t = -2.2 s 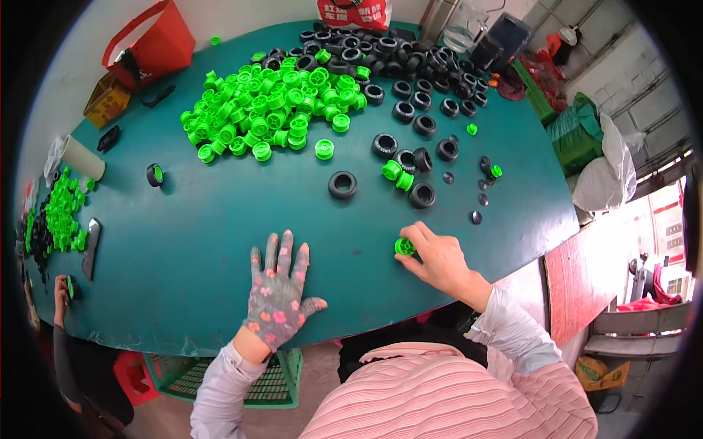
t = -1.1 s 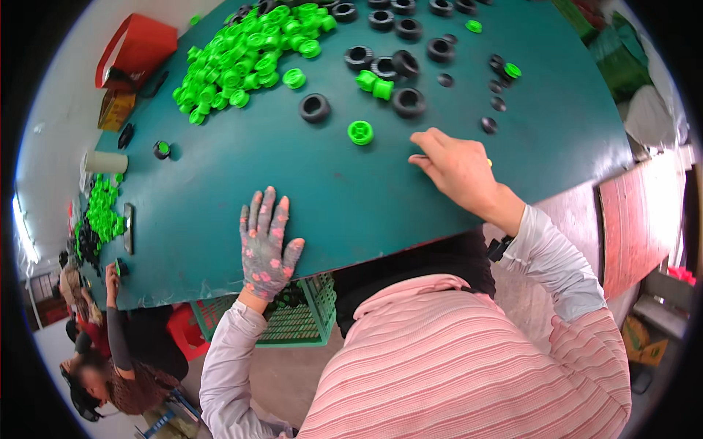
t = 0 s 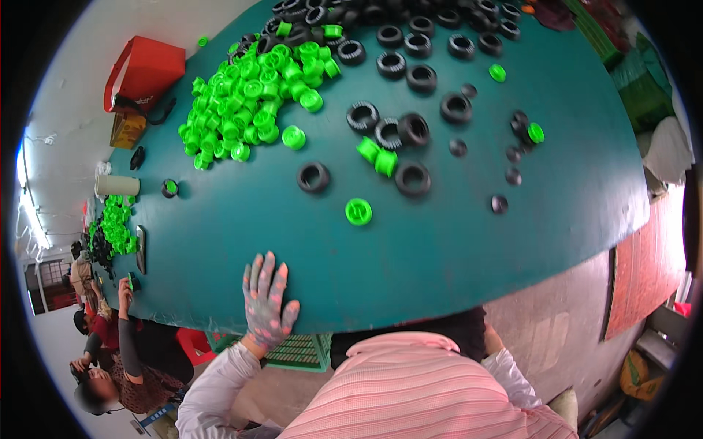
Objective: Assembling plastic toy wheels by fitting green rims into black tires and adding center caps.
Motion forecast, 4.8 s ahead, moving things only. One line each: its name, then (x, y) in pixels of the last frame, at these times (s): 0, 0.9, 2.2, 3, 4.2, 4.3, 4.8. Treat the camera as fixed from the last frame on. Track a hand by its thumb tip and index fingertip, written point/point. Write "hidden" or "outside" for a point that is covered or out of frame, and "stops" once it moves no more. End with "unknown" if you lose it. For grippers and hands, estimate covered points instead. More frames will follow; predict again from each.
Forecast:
green plastic wheel rim: (358, 212) (358, 212) (377, 211) (381, 209) (352, 213) (352, 212) (353, 222)
black rubber toy tire: (313, 178) (313, 178) (324, 227) (335, 228) (337, 215) (337, 214) (339, 221)
left hand: (298, 300)/(284, 266) (302, 289)/(288, 259) (308, 229)/(325, 200) (352, 255)/(320, 206) (326, 222)/(343, 198) (333, 223)/(346, 199) (354, 231)/(352, 207)
right hand: (476, 329)/(469, 331) (493, 296)/(494, 292) (380, 223)/(385, 199) (385, 230)/(386, 186) (363, 227)/(357, 197) (363, 227)/(356, 198) (359, 237)/(351, 207)

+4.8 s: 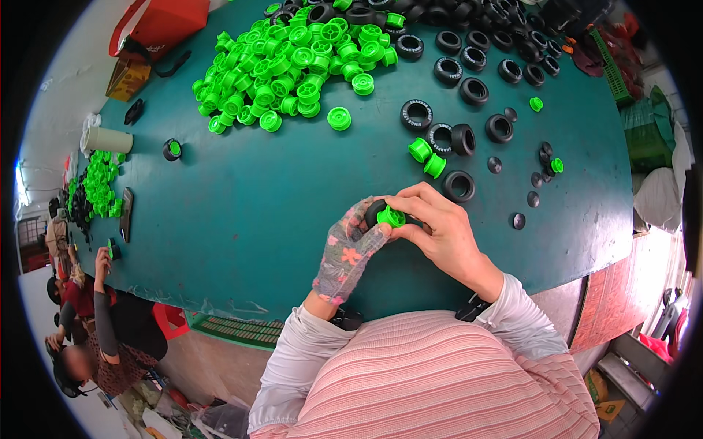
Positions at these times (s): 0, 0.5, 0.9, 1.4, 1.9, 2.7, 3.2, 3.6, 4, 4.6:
green plastic wheel rim: (391, 217) (388, 217) (389, 212) (399, 208) (399, 207) (399, 206) (393, 200) (393, 204) (395, 200) (401, 201)
black rubber toy tire: (377, 214) (373, 214) (375, 212) (387, 213) (393, 220) (391, 207) (392, 201) (392, 203) (394, 201) (400, 200)
left hand: (390, 226)/(384, 201) (387, 227)/(384, 198) (392, 222)/(392, 193) (395, 211)/(401, 190) (382, 196)/(397, 186) (402, 214)/(400, 189) (400, 202)/(402, 186) (400, 203)/(402, 185) (397, 198)/(402, 186) (403, 203)/(403, 181)
right hand: (394, 232)/(391, 202) (393, 231)/(388, 203) (398, 221)/(386, 197) (410, 211)/(387, 192) (408, 210)/(388, 191) (409, 209)/(393, 192) (411, 212)/(394, 190) (410, 213)/(398, 194) (409, 216)/(399, 188) (408, 218)/(399, 190)

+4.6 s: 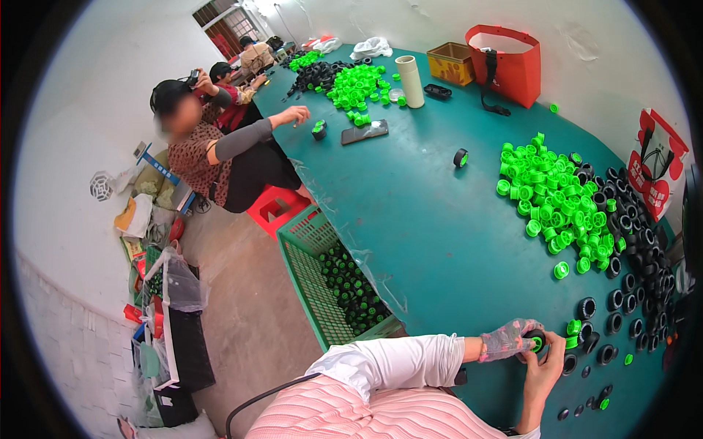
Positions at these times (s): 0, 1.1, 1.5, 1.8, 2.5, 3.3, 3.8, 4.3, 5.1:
green plastic wheel rim: (536, 342) (539, 345) (542, 336) (546, 327) (534, 322) (535, 335) (534, 334) (537, 335) (540, 330)
black rubber toy tire: (535, 341) (536, 343) (537, 323) (545, 326) (536, 321) (536, 329) (533, 331) (538, 330) (542, 328)
left hand: (537, 344)/(543, 334) (541, 339)/(533, 340) (537, 325)/(543, 313) (543, 318)/(550, 316) (538, 320)/(538, 309) (540, 334)/(541, 322) (533, 342)/(538, 321) (540, 331)/(539, 317) (542, 328)/(543, 312)
right hand: (528, 355)/(544, 335) (530, 354)/(547, 337) (530, 341)/(550, 323) (550, 334)/(562, 320) (541, 331)/(547, 324) (543, 332)/(545, 330) (541, 332)/(543, 334) (545, 332)/(546, 329) (546, 333)/(549, 329)

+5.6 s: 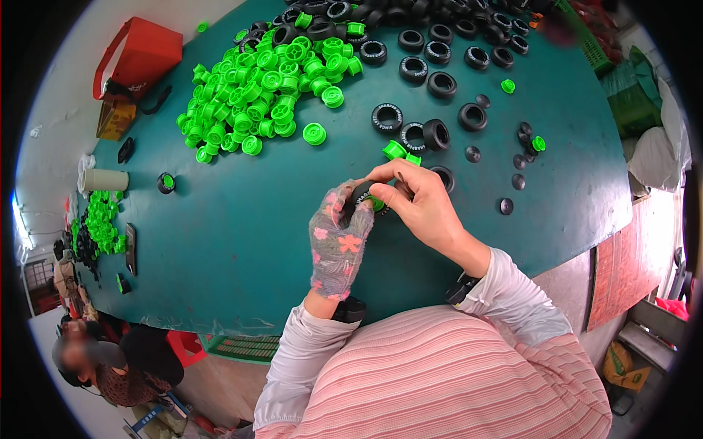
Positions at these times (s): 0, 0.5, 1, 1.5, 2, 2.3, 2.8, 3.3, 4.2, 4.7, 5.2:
green plastic wheel rim: (373, 201) (372, 202) (370, 207) (369, 201) (367, 206) (365, 200) (361, 206) (361, 201) (366, 209) (363, 193) (343, 200)
black rubber toy tire: (370, 198) (369, 198) (365, 203) (364, 198) (361, 202) (361, 198) (357, 204) (360, 198) (365, 204) (365, 197) (345, 198)
yellow-handled metal pick: (402, 184) (399, 189) (401, 188) (399, 185) (399, 194) (402, 182) (395, 199) (399, 189) hidden hidden hidden
left hand: (370, 199)/(362, 181) (360, 193)/(358, 183) (361, 199)/(356, 183) (357, 197)/(349, 181) (361, 206)/(348, 186) (359, 198)/(346, 178) (360, 206)/(349, 187) (361, 197)/(349, 177) (356, 199)/(349, 186) (358, 203)/(354, 175) (345, 201)/(337, 178)
right hand: (375, 195)/(376, 179) (373, 194)/(377, 180) (370, 201)/(377, 185) (371, 193)/(374, 181) (372, 199)/(375, 192) (371, 191)/(375, 179) (370, 208)/(374, 192) (373, 203)/(378, 192) (374, 208)/(382, 199) (377, 212)/(384, 184) (390, 186)/(393, 186)

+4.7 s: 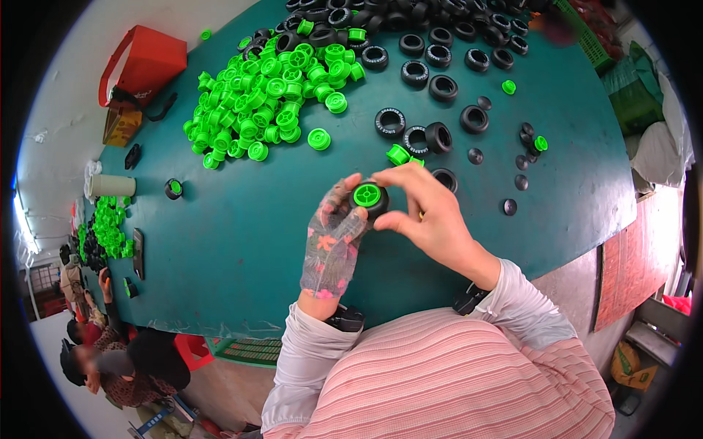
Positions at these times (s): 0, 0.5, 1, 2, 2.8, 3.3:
green plastic wheel rim: (368, 196) (348, 203) (351, 201) (366, 195) (366, 197) (366, 206)
black rubber toy tire: (370, 200) (351, 201) (351, 197) (362, 192) (361, 196) (361, 204)
yellow-handled metal pick: hidden hidden (371, 197) (379, 193) (378, 198) (455, 219)
left hand: (363, 206)/(359, 179) (350, 204)/(342, 182) (352, 199)/(342, 174) (373, 194)/(362, 170) (370, 194)/(362, 171) (374, 206)/(368, 182)
right hand: (382, 215)/(388, 187) (394, 189)/(397, 189) (378, 203)/(382, 199) (388, 203)/(391, 195) (386, 201)/(385, 177) (390, 215)/(378, 184)

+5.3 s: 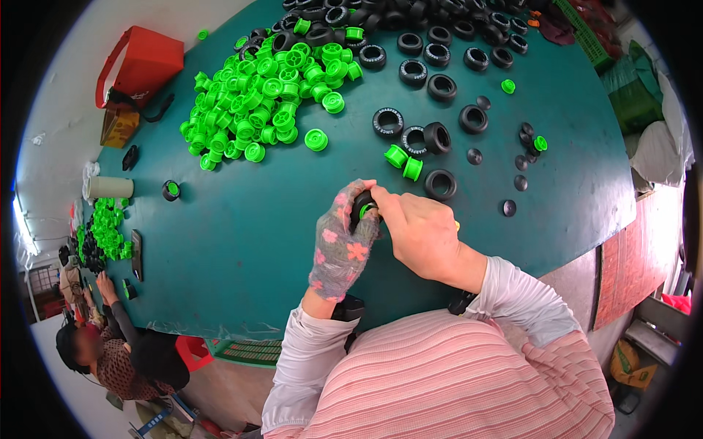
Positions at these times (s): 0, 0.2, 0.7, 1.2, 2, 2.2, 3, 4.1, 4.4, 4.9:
green plastic wheel rim: (367, 210) (368, 209) (372, 204) (364, 212) (292, 230) (276, 226) stops
black rubber toy tire: (362, 207) (362, 207) (372, 200) (363, 212) (293, 229) (278, 226) stops
black rubber toy tire: (440, 184) (440, 184) (440, 184) (440, 184) (440, 184) (422, 203) (405, 222) (371, 217) (362, 211) (375, 216)
green plastic wheel rim: (412, 169) (412, 169) (412, 169) (412, 169) (412, 169) (412, 169) (443, 184) (428, 186) (413, 193) (386, 218)
yellow-handled metal pick: (456, 225) (455, 224) (431, 220) (406, 216) hidden hidden hidden (453, 199) (449, 206) hidden
left hand: (376, 213)/(371, 183) (374, 214)/(368, 183) (373, 209)/(365, 187) (384, 231)/(353, 184) (284, 230)/(279, 220) (254, 237)/(239, 229) (408, 242)/(406, 194) (381, 235)/(369, 193) (346, 209)/(363, 191) (369, 212)/(375, 196)
right hand: (388, 219)/(379, 188) (391, 221)/(379, 192) (386, 214)/(385, 185) (383, 213)/(375, 205) (425, 200)/(446, 171) (418, 224)/(432, 190) (439, 197)/(442, 176) (430, 203)/(430, 173) (420, 211)/(417, 175) (394, 230)/(388, 210)

